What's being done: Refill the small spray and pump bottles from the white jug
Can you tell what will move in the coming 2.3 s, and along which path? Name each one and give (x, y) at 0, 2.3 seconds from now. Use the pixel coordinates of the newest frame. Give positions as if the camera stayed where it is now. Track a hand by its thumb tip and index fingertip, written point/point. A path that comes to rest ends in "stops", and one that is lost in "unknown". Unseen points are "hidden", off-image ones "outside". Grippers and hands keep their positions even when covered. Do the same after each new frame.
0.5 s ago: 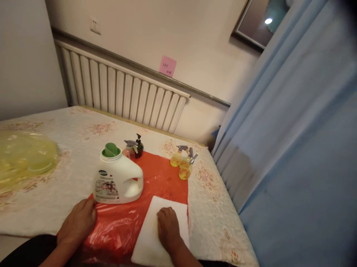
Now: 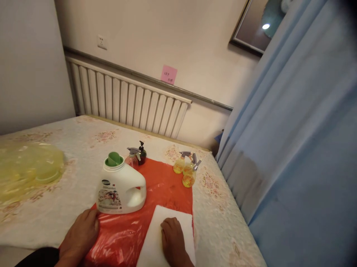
clear pink spray bottle: (132, 161) (140, 159)
grey and green trigger spray head with tube: (134, 152) (154, 151)
right hand: (167, 230)/(162, 230) (155, 148)/(156, 151)

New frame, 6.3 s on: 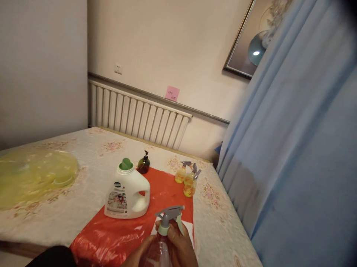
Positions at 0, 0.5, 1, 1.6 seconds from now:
grey and green trigger spray head with tube: (169, 215) (169, 216) (165, 209) (172, 218)
right hand: (169, 229)/(165, 220) (169, 231)/(167, 219) (175, 224)/(181, 215) (164, 231)/(167, 228)

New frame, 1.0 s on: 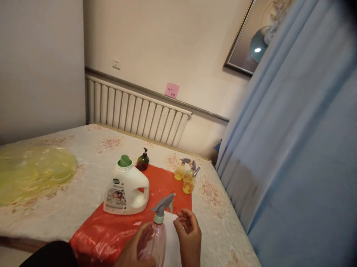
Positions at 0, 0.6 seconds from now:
grey and green trigger spray head with tube: (163, 205) (170, 214)
left hand: (154, 257)/(155, 223) (146, 266)/(151, 228)
right hand: (173, 220)/(179, 211) (163, 227)/(166, 224)

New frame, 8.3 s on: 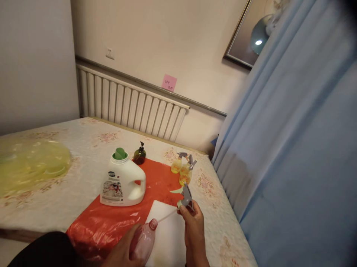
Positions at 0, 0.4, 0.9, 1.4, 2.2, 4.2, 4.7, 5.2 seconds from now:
white detergent jug with green spout: (122, 182) (122, 182) (122, 182) (122, 182) (122, 182) (110, 176) (131, 150) (167, 174)
clear pink spray bottle: (143, 241) (144, 243) (143, 243) (134, 244) (127, 242) hidden hidden (137, 192)
grey and green trigger spray head with tube: (185, 197) (186, 199) (185, 199) (194, 199) (171, 209) hidden (119, 195) (119, 195)
left hand: (146, 251)/(150, 228) (139, 257)/(144, 225) (138, 258)/(144, 226) (126, 263)/(131, 227) (121, 258)/(124, 225) unknown
right hand: (181, 204)/(182, 199) (181, 206)/(183, 201) (180, 207)/(182, 201) (191, 202)/(194, 200) (173, 211)/(174, 211) (125, 174)/(128, 171) (143, 149)/(149, 150) (176, 162)/(184, 167)

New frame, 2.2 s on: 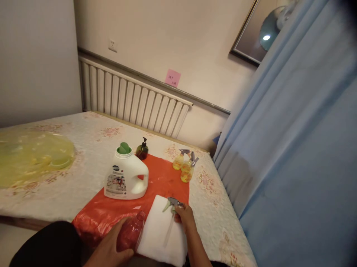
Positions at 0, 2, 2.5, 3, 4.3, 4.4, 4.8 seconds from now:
white detergent jug with green spout: (126, 175) (116, 170) (137, 146) (174, 170) (167, 191) (167, 191) (164, 190)
clear pink spray bottle: (131, 233) hidden hidden (140, 186) stops
grey and green trigger spray head with tube: (174, 204) hidden (124, 188) stops
right hand: (175, 206)/(176, 205) (129, 168)/(131, 166) (147, 144)/(152, 146) (180, 158)/(187, 163) (170, 184)/(172, 180) (170, 183)/(171, 179) (166, 181)/(168, 178)

